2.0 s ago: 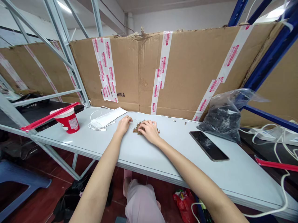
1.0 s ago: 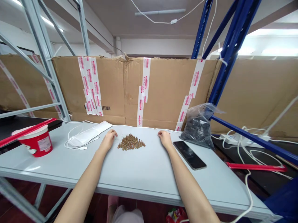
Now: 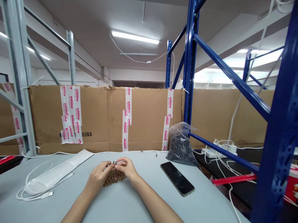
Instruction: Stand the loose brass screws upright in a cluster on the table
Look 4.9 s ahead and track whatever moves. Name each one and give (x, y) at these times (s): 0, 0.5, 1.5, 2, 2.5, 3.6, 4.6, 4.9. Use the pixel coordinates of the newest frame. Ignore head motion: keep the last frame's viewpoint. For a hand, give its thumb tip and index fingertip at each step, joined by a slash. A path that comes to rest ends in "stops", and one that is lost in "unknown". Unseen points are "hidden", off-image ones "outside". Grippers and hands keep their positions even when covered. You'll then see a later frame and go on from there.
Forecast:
small brass screw: (115, 163) (115, 164) (115, 166) (114, 166) (113, 164) (109, 167) stops
left hand: (109, 169)/(114, 165) (109, 169)/(116, 166) (111, 171)/(114, 170) (112, 170)/(116, 169) (112, 169)/(115, 166) (111, 169)/(110, 170) stops
right hand: (114, 167)/(117, 161) (115, 169)/(119, 164) (117, 169)/(122, 165) (116, 169)/(122, 164) (116, 166)/(122, 164) (112, 167)/(110, 171) stops

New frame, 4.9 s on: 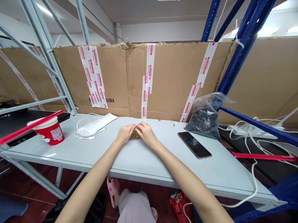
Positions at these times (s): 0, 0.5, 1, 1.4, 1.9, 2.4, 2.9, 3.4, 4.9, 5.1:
small brass screw: (136, 126) (137, 126) (138, 126) (140, 126) (138, 126) (137, 126) (138, 126) (136, 127) (128, 133) (124, 137)
left hand: (135, 127)/(134, 130) (136, 128)/(136, 125) (135, 127)/(135, 129) (129, 122)/(129, 123) (120, 129)/(119, 129) (118, 132)/(117, 132) (118, 129)/(119, 129) (118, 130)/(118, 131) (119, 127)/(118, 127) (120, 126)/(118, 126)
right hand: (136, 129)/(134, 128) (138, 128)/(137, 128) (140, 128)/(137, 128) (140, 127)/(140, 127) (139, 126)/(138, 129) (139, 126)/(136, 126) (138, 125)/(138, 126) (137, 128)/(136, 130) (129, 133)/(129, 135) (125, 137)/(125, 138)

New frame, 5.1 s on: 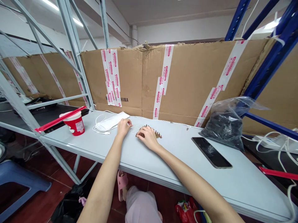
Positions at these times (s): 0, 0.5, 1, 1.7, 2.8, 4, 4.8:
small brass screw: (187, 129) (187, 129) (185, 128) (183, 127) (151, 126) stops
left hand: (133, 125)/(131, 125) (130, 126)/(132, 125) (130, 126)/(133, 125) (131, 127)/(133, 127) (145, 128)/(148, 126) (147, 128)/(145, 129) (147, 126)/(145, 130)
right hand: (138, 136)/(138, 136) (139, 135)/(140, 136) (174, 123)/(173, 121) (183, 131)/(180, 130) (150, 127)/(148, 125) stops

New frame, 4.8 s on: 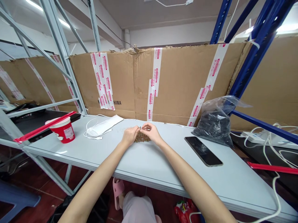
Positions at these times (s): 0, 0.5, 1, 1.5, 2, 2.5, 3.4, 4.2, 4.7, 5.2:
small brass screw: (141, 128) (142, 129) (144, 128) (140, 129) (142, 130) (137, 131) (128, 141) hidden hidden hidden
small brass screw: hidden hidden hidden hidden hidden hidden hidden hidden (165, 122) (147, 123)
left hand: (139, 129)/(138, 132) (141, 129)/(140, 133) (142, 131)/(144, 130) (139, 129)/(139, 133) (136, 125)/(137, 127) (125, 131)/(124, 131) (122, 129)/(124, 129) (124, 128)/(123, 127) (123, 126)/(123, 123) (137, 128)/(137, 124)
right hand: (140, 131)/(143, 128) (143, 131)/(142, 131) (143, 130)/(143, 130) (141, 130)/(141, 133) (143, 130)/(142, 131) (138, 131)/(137, 132) (127, 139)/(129, 140) (155, 121)/(152, 120) (165, 124)/(164, 124) (148, 123)/(149, 123)

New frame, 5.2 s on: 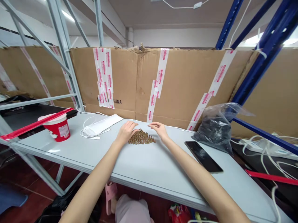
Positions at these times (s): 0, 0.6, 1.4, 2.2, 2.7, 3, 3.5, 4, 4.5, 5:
small brass screw: (149, 125) (146, 133) (147, 134) (146, 134) stops
left hand: (138, 130)/(138, 125) (144, 135)/(145, 133) (145, 136)/(144, 135) (144, 136)/(143, 135) (145, 137)/(143, 134) (144, 136)/(143, 135) (143, 135)/(142, 136) (143, 135)/(142, 136) (144, 135)/(144, 136) (142, 132)/(140, 136)
right hand: (150, 125)/(150, 125) (146, 133)/(148, 132) (146, 134)/(150, 132) (146, 135)/(150, 133) (146, 134)/(150, 133) (146, 133)/(151, 133) (146, 134)/(150, 135) (146, 136)/(143, 137) (146, 135)/(145, 136) (144, 135)/(145, 135)

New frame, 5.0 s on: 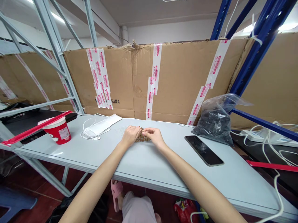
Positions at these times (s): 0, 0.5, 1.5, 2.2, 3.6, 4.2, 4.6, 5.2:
small brass screw: (142, 131) (142, 130) (137, 143) (124, 142) hidden hidden hidden hidden
left hand: (140, 130)/(138, 133) (129, 125)/(128, 127) (126, 133)/(125, 135) (118, 127)/(120, 125) (119, 129)/(122, 129) (119, 129)/(120, 128) (118, 130)/(117, 128) (117, 131)/(117, 131)
right hand: (142, 133)/(143, 132) (143, 134)/(140, 130) (137, 143)/(136, 144) (124, 140)/(125, 142) (161, 129)/(160, 129) (161, 134)/(160, 134) (155, 138)/(156, 136) (156, 131)/(156, 133)

